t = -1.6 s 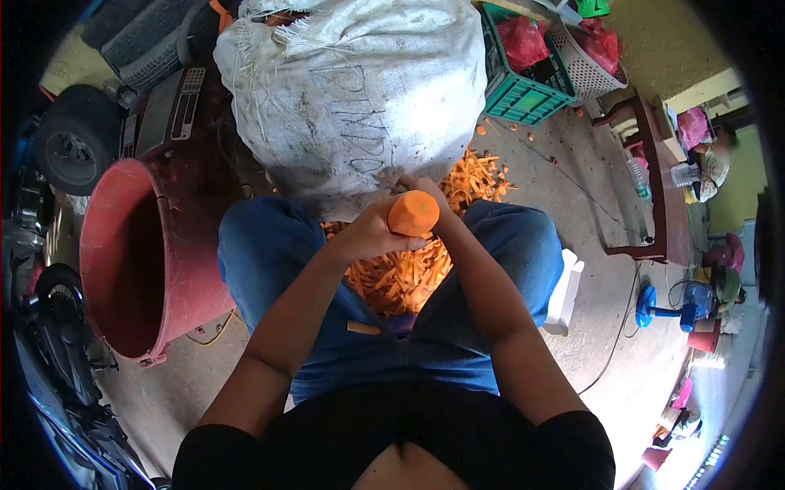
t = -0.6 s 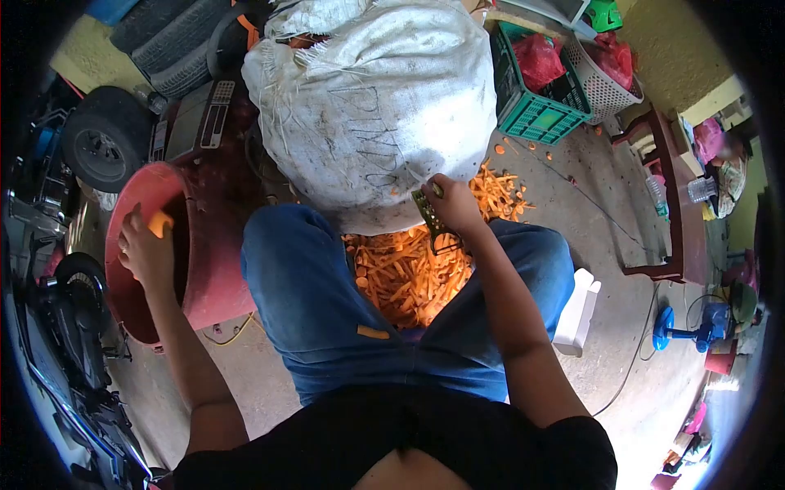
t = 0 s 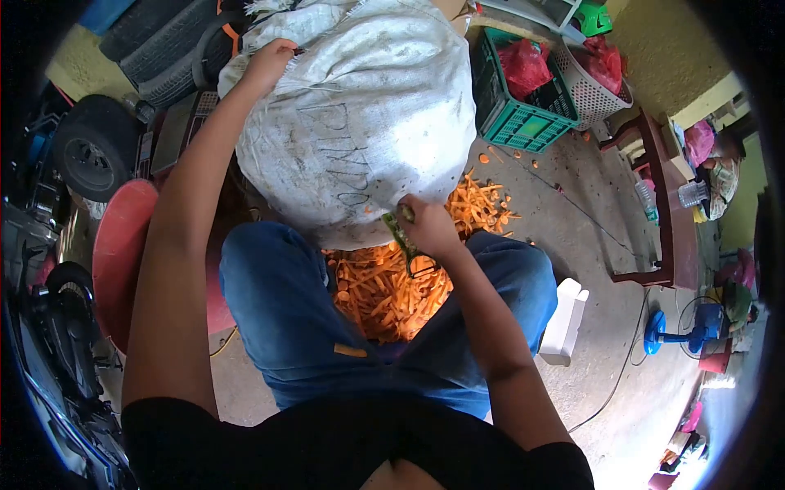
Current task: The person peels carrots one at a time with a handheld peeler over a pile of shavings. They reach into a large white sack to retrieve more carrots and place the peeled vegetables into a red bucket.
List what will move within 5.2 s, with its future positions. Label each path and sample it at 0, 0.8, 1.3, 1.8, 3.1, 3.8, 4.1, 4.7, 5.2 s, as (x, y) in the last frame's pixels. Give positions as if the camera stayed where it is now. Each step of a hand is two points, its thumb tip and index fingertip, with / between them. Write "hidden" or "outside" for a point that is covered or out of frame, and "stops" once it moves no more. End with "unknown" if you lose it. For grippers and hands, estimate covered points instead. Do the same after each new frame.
orange carrot: hidden hidden (263, 45) (322, 270) (380, 266) (390, 272) (368, 253) (378, 257) (396, 284)
green handheld peeler: (405, 241) (406, 233) (408, 228) (411, 238) (462, 184) (471, 185) (376, 241) (427, 210) (475, 188)
small knife: (395, 211) (399, 202) (401, 196) (412, 206) (499, 177) (512, 174) (418, 203) (475, 184) (514, 179)
left hand: (292, 51)/(296, 45) (313, 50)/(305, 55) (245, 31)/(241, 22) (298, 239)/(317, 236) (375, 241)/(393, 251) (384, 245)/(398, 258) (368, 227)/(387, 231) (375, 233)/(395, 242) (391, 257)/(401, 273)

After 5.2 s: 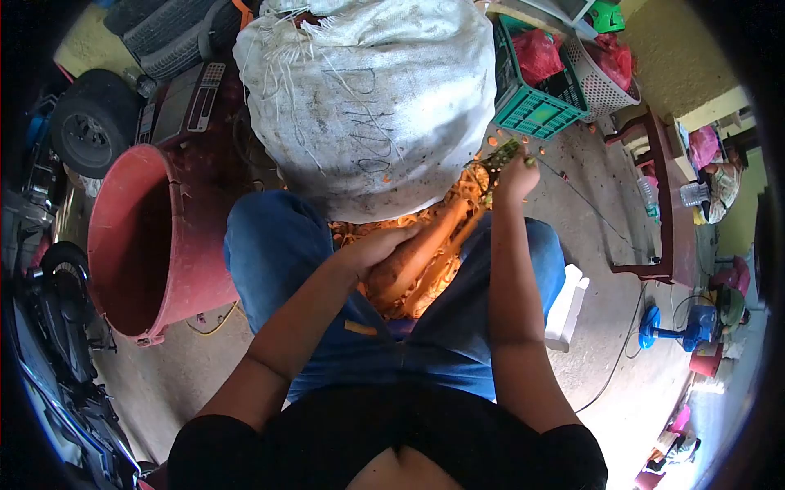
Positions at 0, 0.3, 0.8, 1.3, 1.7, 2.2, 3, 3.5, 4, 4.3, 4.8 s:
orange carrot: (417, 252) (390, 220) (405, 227) (413, 247) (392, 230) (411, 230) (408, 222) (405, 233) (396, 229) (419, 244) (389, 226)
green handheld peeler: (495, 163) (407, 203) (482, 160) (476, 158) (403, 209) (484, 164) (482, 164) (426, 186) (393, 210) (483, 158) (405, 205)
small knife: (534, 157) (450, 165) (523, 149) (510, 149) (440, 175) (527, 156) (526, 156) (464, 167) (425, 181) (524, 150) (439, 170)
left hand: (414, 224)/(422, 242) (390, 194)/(405, 202) (400, 205)/(415, 216) (415, 219)/(429, 232) (396, 196)/(411, 203) (414, 213)/(429, 227) (403, 201)/(419, 213) (403, 202)/(422, 213) (392, 196)/(411, 203) (413, 220)/(425, 232) (392, 193)/(415, 206)
right hand: (518, 146)/(511, 153) (432, 162)/(427, 170) (506, 140)/(500, 149) (494, 139)/(488, 149) (424, 172)/(423, 172) (510, 143)/(502, 151) (508, 140)/(500, 145) (454, 153)/(452, 159) (415, 171)/(416, 170) (508, 140)/(501, 146) (425, 165)/(424, 172)

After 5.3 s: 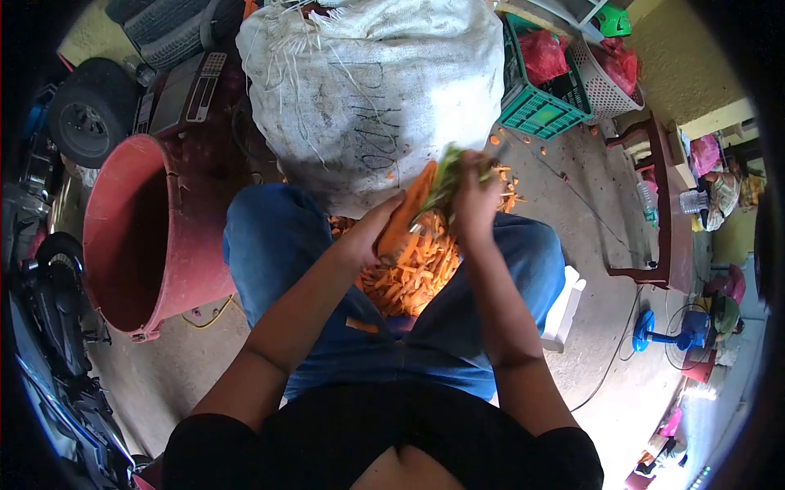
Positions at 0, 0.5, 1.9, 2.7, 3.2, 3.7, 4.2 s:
orange carrot: (407, 214) (420, 228) (423, 234) (390, 189) (412, 214) (401, 194) (402, 200)
green handheld peeler: (440, 186) (511, 162) (450, 206) (433, 237) (435, 229) (435, 230) (430, 234)
small knife: (493, 163) (557, 158) (436, 203) (441, 168) (452, 167) (426, 193) (427, 189)
left hand: (405, 197)/(423, 207) (408, 207)/(425, 225) (418, 244)/(413, 221) (366, 182)/(362, 162) (412, 236)/(415, 202) (400, 220)/(400, 185) (401, 238)/(409, 203)
right hand: (471, 157)/(466, 158) (534, 145)/(524, 151) (449, 185)/(453, 184) (420, 188)/(410, 182) (436, 172)/(432, 178) (429, 204)/(436, 192) (433, 193)/(437, 188)

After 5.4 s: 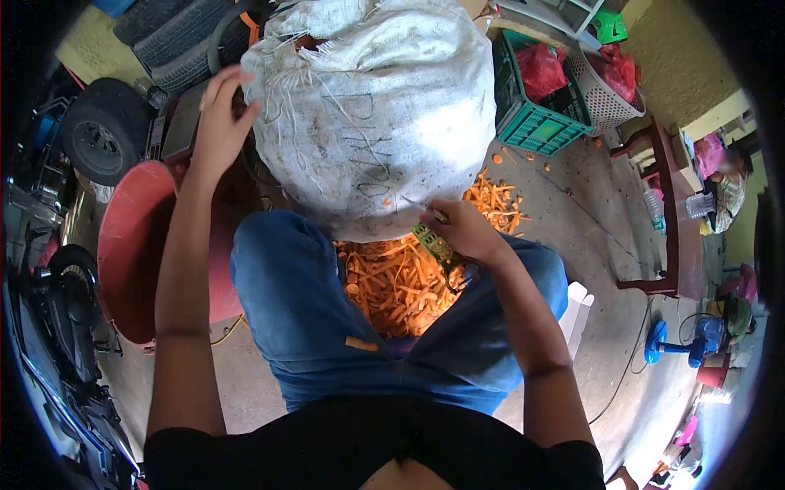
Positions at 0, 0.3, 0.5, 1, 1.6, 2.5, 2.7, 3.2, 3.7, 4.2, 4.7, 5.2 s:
orange carrot: hidden hidden hidden hidden hidden hidden hidden (333, 3) (365, 207) (400, 241) (412, 256) (394, 249)
green handheld peeler: (434, 243) (475, 207) (467, 203) (463, 193) (461, 202) (459, 198) (459, 197) (461, 198) (459, 210) (418, 217) (497, 186) (417, 207)
small knife: (426, 209) (471, 177) (456, 168) (455, 156) (449, 163) (449, 162) (450, 162) (452, 160) (471, 172) (466, 188) (541, 176) (457, 183)
left hand: (253, 99)/(250, 76) (331, 48)/(332, 42) (363, 64)/(362, 50) (387, 70)/(382, 65) (416, 54)/(411, 50) (418, 54)/(413, 48) (402, 56)/(396, 49) (320, 5)/outside (351, 182)/(376, 184) (396, 217)/(417, 220) (403, 235)/(420, 252) (392, 222)/(409, 230)
right hand: (426, 219)/(435, 218) (465, 181)/(469, 186) (464, 174)/(469, 178) (459, 165)/(466, 170) (456, 174)/(462, 175) (455, 172)/(462, 174) (456, 171)/(463, 174) (454, 169)/(461, 171) (460, 185)/(462, 188) (443, 180)/(432, 190) (515, 169)/(506, 181) (443, 176)/(442, 192)

